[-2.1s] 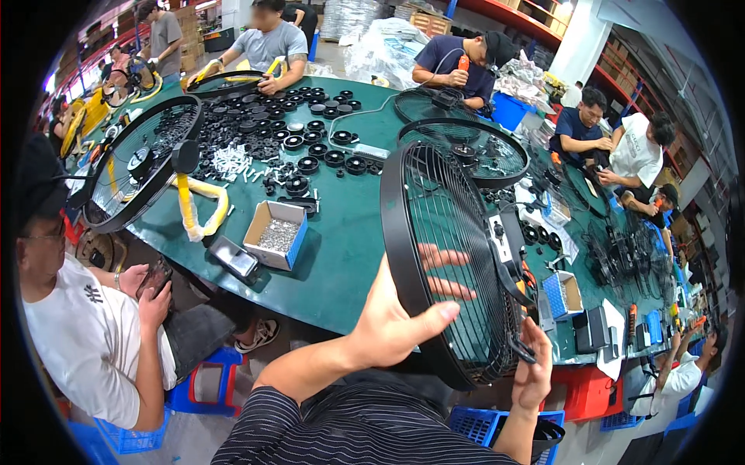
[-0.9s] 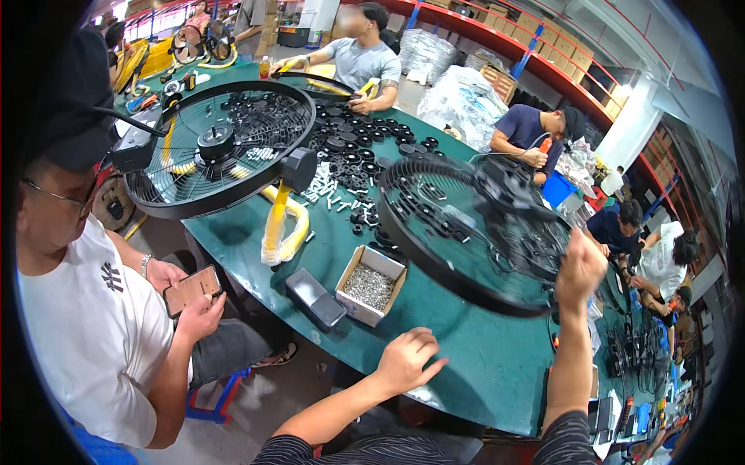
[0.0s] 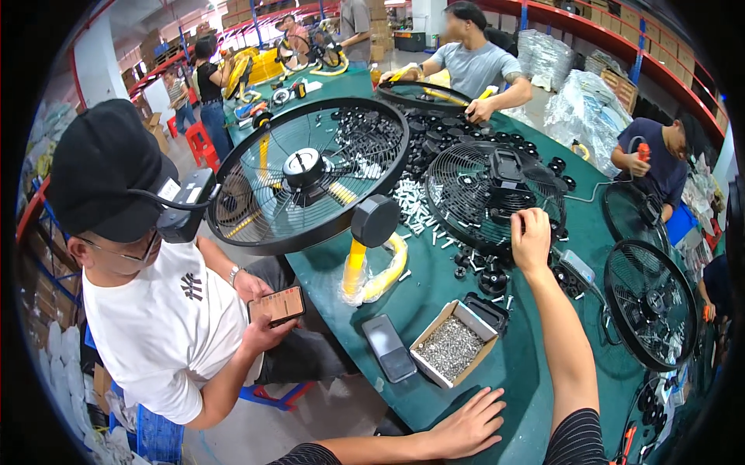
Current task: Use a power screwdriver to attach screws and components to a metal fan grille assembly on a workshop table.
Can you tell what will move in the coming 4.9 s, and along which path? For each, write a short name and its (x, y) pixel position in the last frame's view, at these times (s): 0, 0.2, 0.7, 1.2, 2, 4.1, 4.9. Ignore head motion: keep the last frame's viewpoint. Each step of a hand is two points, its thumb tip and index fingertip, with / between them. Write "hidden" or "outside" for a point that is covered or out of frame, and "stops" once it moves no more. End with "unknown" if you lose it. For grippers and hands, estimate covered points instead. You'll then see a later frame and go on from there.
black fan grille assembly with rim: (650, 305) (650, 305) (650, 305) (650, 305) (651, 301) (559, 219) (559, 219)
left hand: (499, 438)/(498, 422) (496, 435)/(496, 419) (485, 421)/(491, 410) (489, 421)/(491, 407) (656, 369)/(677, 334) (612, 366)/(615, 333) (534, 463)/(548, 450)
right hand: (515, 217)/(521, 218) (530, 288)/(550, 261) outside outside outside outside unknown

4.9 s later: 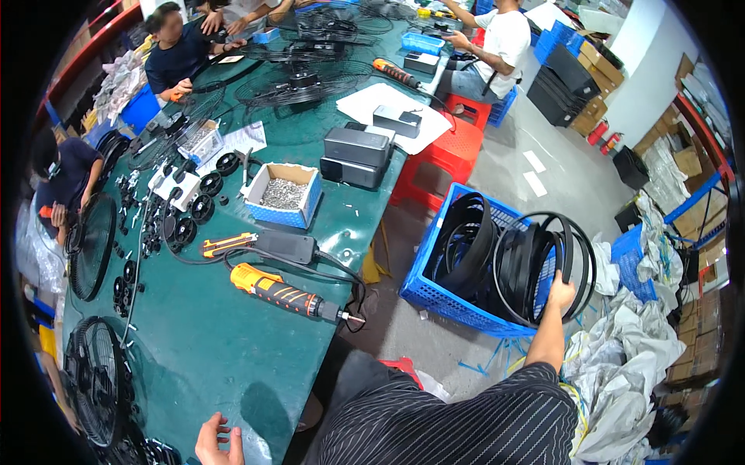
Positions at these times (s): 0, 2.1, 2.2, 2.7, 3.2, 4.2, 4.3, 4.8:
black plastic rim ring: (541, 270) (208, 179) (172, 343) (217, 391) (226, 387) (215, 411) (215, 408) (196, 422)
left hand: (230, 432)/(216, 417) (237, 445)/(212, 438) outside outside outside outside outside outside
right hand: (558, 271)/(565, 284) (482, 218)/(484, 234) (313, 278)/(327, 294) (245, 300)/(262, 311) (265, 319)/(258, 300) (284, 329)/(277, 317) (282, 335)/(276, 318) (289, 332)/(280, 315)

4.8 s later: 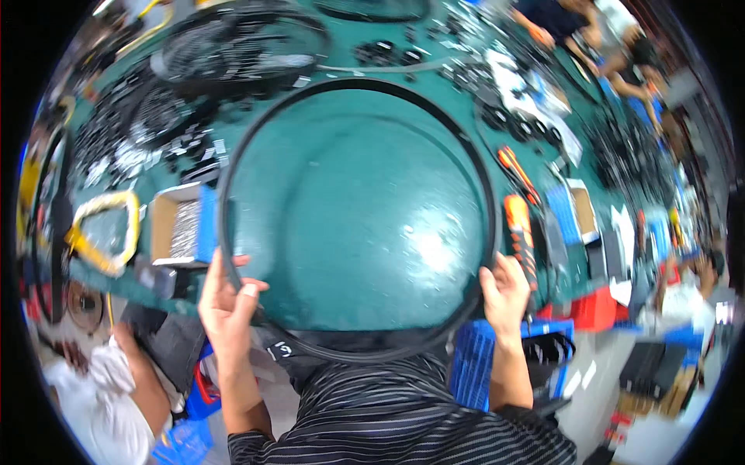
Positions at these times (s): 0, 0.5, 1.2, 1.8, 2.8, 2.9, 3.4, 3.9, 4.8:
black plastic rim ring: (357, 219) (393, 173) (372, 188) (343, 179) (380, 117) (435, 98) (409, 162) (409, 172) (370, 208)
left hand: (249, 289)/(223, 248) (310, 369)/(208, 275) (147, 191)/(186, 151) (203, 179)/(215, 168) (318, 320)/(226, 254) (303, 280)/(237, 216) (333, 301)/(247, 218) (341, 352)/(244, 270) (260, 258)/(240, 222)
right hand: (483, 273)/(493, 257) (484, 234)/(493, 213) (516, 167)/(517, 140) (421, 340)/(395, 327) (490, 274)/(483, 243) (521, 277)/(537, 243) (461, 319)/(458, 314) (454, 327)/(453, 323) (413, 298)/(430, 273)

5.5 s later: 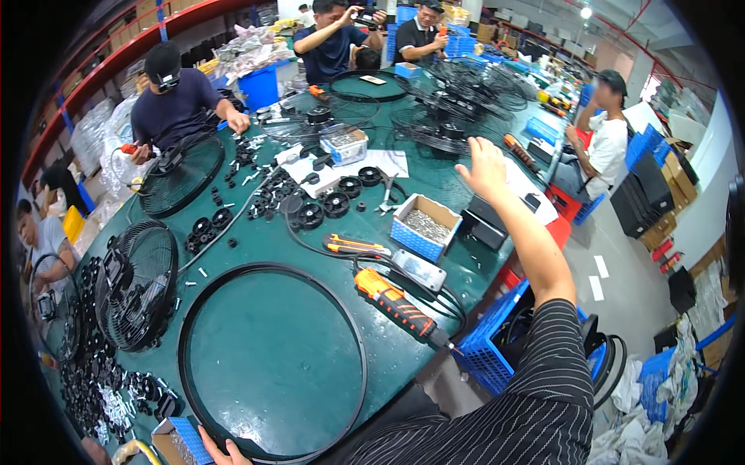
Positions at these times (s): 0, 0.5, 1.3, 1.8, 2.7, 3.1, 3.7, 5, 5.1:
black wire grille with housing and handle: (319, 126) (319, 126) (326, 118) (337, 61) (146, 355) (181, 349) (254, 400) (231, 386) (231, 386)
right hand: (460, 166)/(474, 139) (339, 143)/(337, 130) (315, 126)/(323, 119) (343, 64)/(365, 64) (411, 254)/(408, 294) (370, 359)/(377, 256) (334, 402)/(234, 359) (279, 363)/(217, 344) (277, 364)/(216, 344)

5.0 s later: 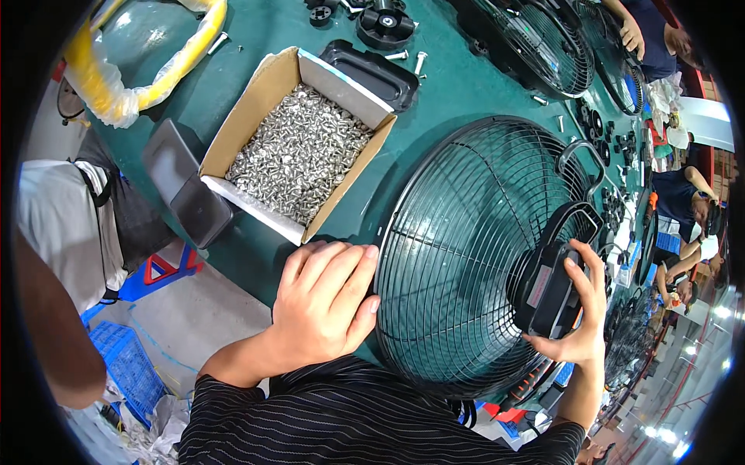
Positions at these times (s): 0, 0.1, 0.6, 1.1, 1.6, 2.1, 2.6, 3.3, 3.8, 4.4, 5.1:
black plastic rim ring: (480, 256) (480, 256) (480, 256) (482, 259) (478, 279) (478, 272) (484, 268) (531, 326) stops
black wire grille with housing and handle: (489, 256) (488, 255) (514, 274) (511, 290) (504, 304) (491, 279) (489, 268) (535, 325) stops
orange and black power screwdriver: (533, 368) (533, 368) (533, 368) (533, 368) (533, 368) (533, 368) (533, 368) (535, 365) (533, 351) (564, 456) outside
left hand: (372, 300)/(372, 253) (373, 301)/(374, 254) (366, 292)/(372, 248) (377, 222)/(373, 169) (368, 167)/(388, 119) (333, 145)/(343, 89) (325, 109)/(338, 58) (371, 162)/(375, 108) (268, 118)/(281, 104) (277, 108)/(287, 89) (453, 422)/(465, 420)
right hand: (536, 334)/(567, 261) (535, 334)/(568, 260) (572, 319)/(613, 286) (550, 329)/(555, 309) (490, 388)/(525, 366) (466, 397)/(522, 359) (474, 399)/(523, 367) (524, 379)/(547, 377) (522, 370)/(541, 360) outside/(584, 452) outside

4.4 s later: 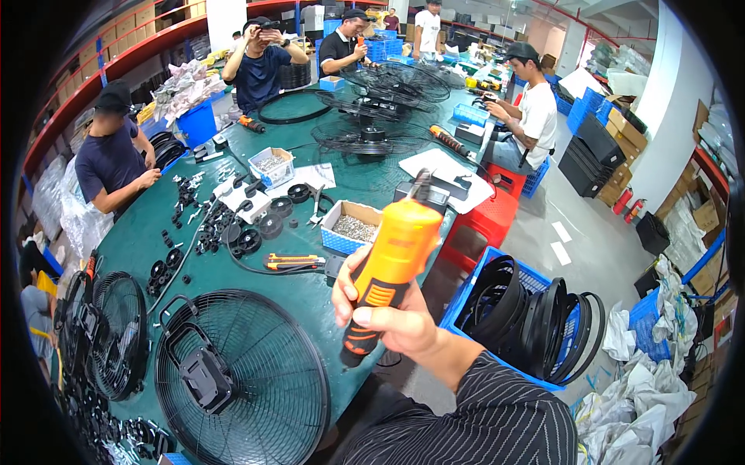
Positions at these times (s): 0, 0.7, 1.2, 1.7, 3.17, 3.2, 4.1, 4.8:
orange and black power screwdriver: (387, 279) (337, 366) (358, 357) (326, 268) (278, 266) (280, 265) (265, 276) (275, 277)
small silver screw: hidden hidden (307, 444) (287, 316) hidden hidden hidden hidden
left hand: outside outside/(267, 461) (305, 451)/(303, 443) (283, 324)/(278, 318) (287, 319)/(292, 321) (287, 319)/(293, 322) (289, 320)/(294, 321) (284, 323)/(292, 311)
right hand: (362, 319)/(353, 259) (312, 406)/(290, 355) (364, 372)/(334, 322) (325, 246)/(296, 213) (253, 294)/(237, 266) (253, 292)/(239, 265) (246, 316)/(223, 291) (260, 309)/(242, 291)

